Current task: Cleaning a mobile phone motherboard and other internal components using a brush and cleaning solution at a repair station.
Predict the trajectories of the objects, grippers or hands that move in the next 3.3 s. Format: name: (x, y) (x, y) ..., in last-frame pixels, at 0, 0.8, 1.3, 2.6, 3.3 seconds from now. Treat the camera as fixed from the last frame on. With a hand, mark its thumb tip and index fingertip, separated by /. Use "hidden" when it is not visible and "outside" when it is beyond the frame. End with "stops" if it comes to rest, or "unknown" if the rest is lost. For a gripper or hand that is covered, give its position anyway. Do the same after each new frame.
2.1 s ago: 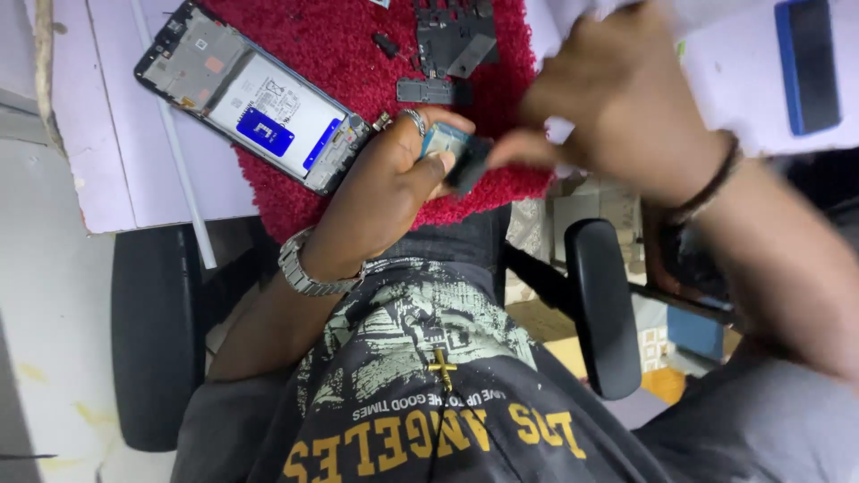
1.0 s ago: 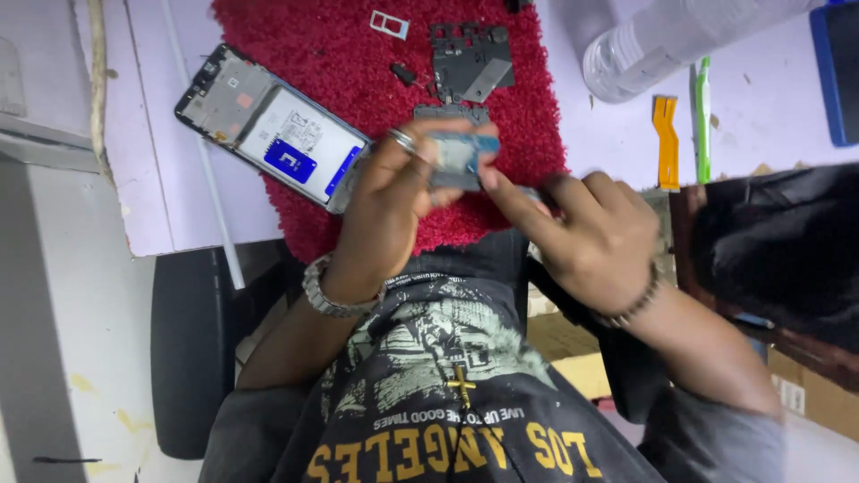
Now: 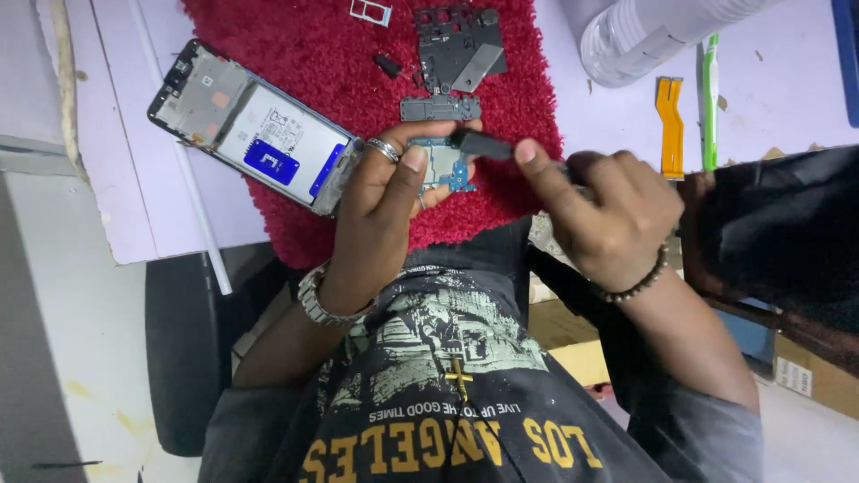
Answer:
blue phone motherboard: (440, 165) (449, 163) (448, 172) (451, 155) (465, 169)
black cleaning brush: (523, 156) (504, 190) (504, 175) (490, 231) (597, 90)
left hand: (421, 152)/(453, 133) (424, 163)/(457, 140) (422, 169)/(457, 143) (425, 144)/(461, 111) (391, 130)/(500, 101)
right hand: (553, 170)/(519, 156) (545, 188)/(531, 180) (538, 181)/(513, 173) (490, 175)/(485, 165) (570, 135)/(571, 89)

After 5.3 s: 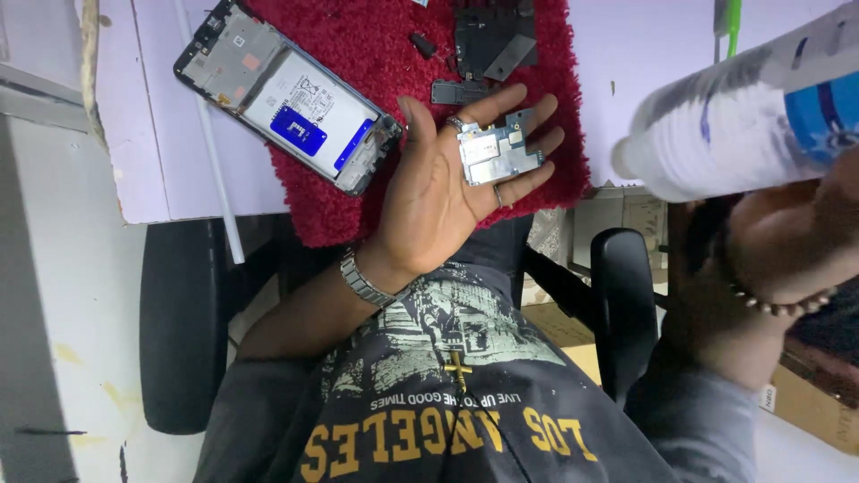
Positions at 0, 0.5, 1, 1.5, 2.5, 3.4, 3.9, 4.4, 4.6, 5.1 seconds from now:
blue phone motherboard: (498, 150) (487, 169) (502, 145) (505, 153) (503, 147) (464, 157) (409, 158) (421, 193) (420, 200) (369, 183)
black cleaning brush: hidden (664, 147) (758, 85) (741, 43) (702, 72) (650, 234) (526, 249) (468, 244) (469, 243) (469, 229)
clear cleaning solution bottle: (765, 118) (642, 67) (755, 27) outside (711, 5) (621, 28) stops
left hand: (405, 101)/(523, 88) (402, 98)/(525, 77) (446, 116)/(531, 85) (512, 175)/(538, 113) (514, 169)/(537, 110) (447, 163)/(508, 79) (313, 131)/(413, 110) (341, 196)/(415, 136) (337, 197)/(419, 155) (317, 178)/(384, 168)
right hand: (841, 173)/outside (584, 145)/(721, 18) (713, 75)/(813, 36) (773, 27)/(832, 9) (715, 49)/outside (664, 202)/(688, 167) (547, 263)/(525, 231) (482, 269)/(449, 252) (493, 264)/(454, 252) (489, 258)/(449, 237)

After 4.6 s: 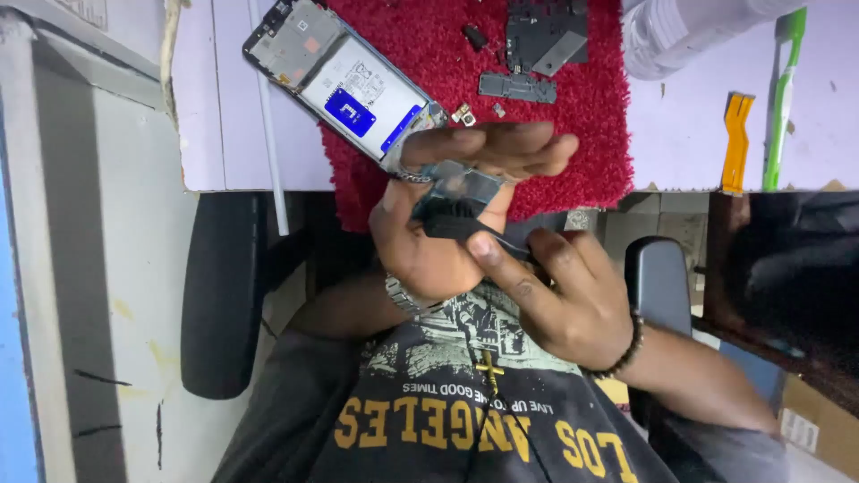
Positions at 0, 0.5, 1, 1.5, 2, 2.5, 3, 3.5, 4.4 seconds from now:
blue phone motherboard: (458, 190) (410, 173) (437, 160) (462, 198) (416, 164) (418, 170) (420, 160) (442, 163) (509, 195)
black cleaning brush: (499, 241) (500, 227) (533, 208) (505, 248) (637, 192) (515, 218) (616, 207) (513, 226) (535, 230)
left hand: (378, 185)/(460, 146) (361, 167)/(425, 159) (389, 146)/(440, 71) (390, 178)/(448, 128) (347, 145)/(400, 93) (369, 157)/(460, 115) (338, 136)/(417, 71) (339, 183)/(453, 81) (403, 195)/(535, 114)
right hand: (522, 264)/(484, 249) (519, 257)/(480, 233) (569, 235)/(530, 210) (531, 266)/(497, 248) (639, 208)/(612, 187) (530, 248)/(496, 222) (624, 225)/(603, 201) (554, 256)/(521, 230) (556, 250)/(537, 234)

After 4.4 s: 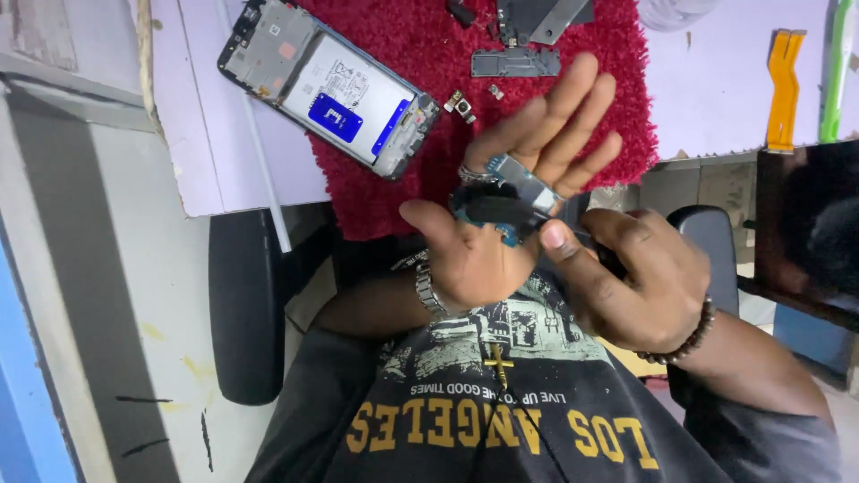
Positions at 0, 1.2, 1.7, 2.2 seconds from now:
blue phone motherboard: (510, 196) (511, 189) (526, 198) (609, 156)
black cleaning brush: (548, 223) (652, 252) (559, 307) (734, 152)
left hand: (397, 204)/(531, 103) (396, 167)/(529, 61) (422, 183)/(561, 83) (588, 194)/(619, 100)
right hand: (572, 242)/(550, 227) (637, 237)/(626, 205) (539, 267)/(567, 230) (648, 177)/(663, 226)

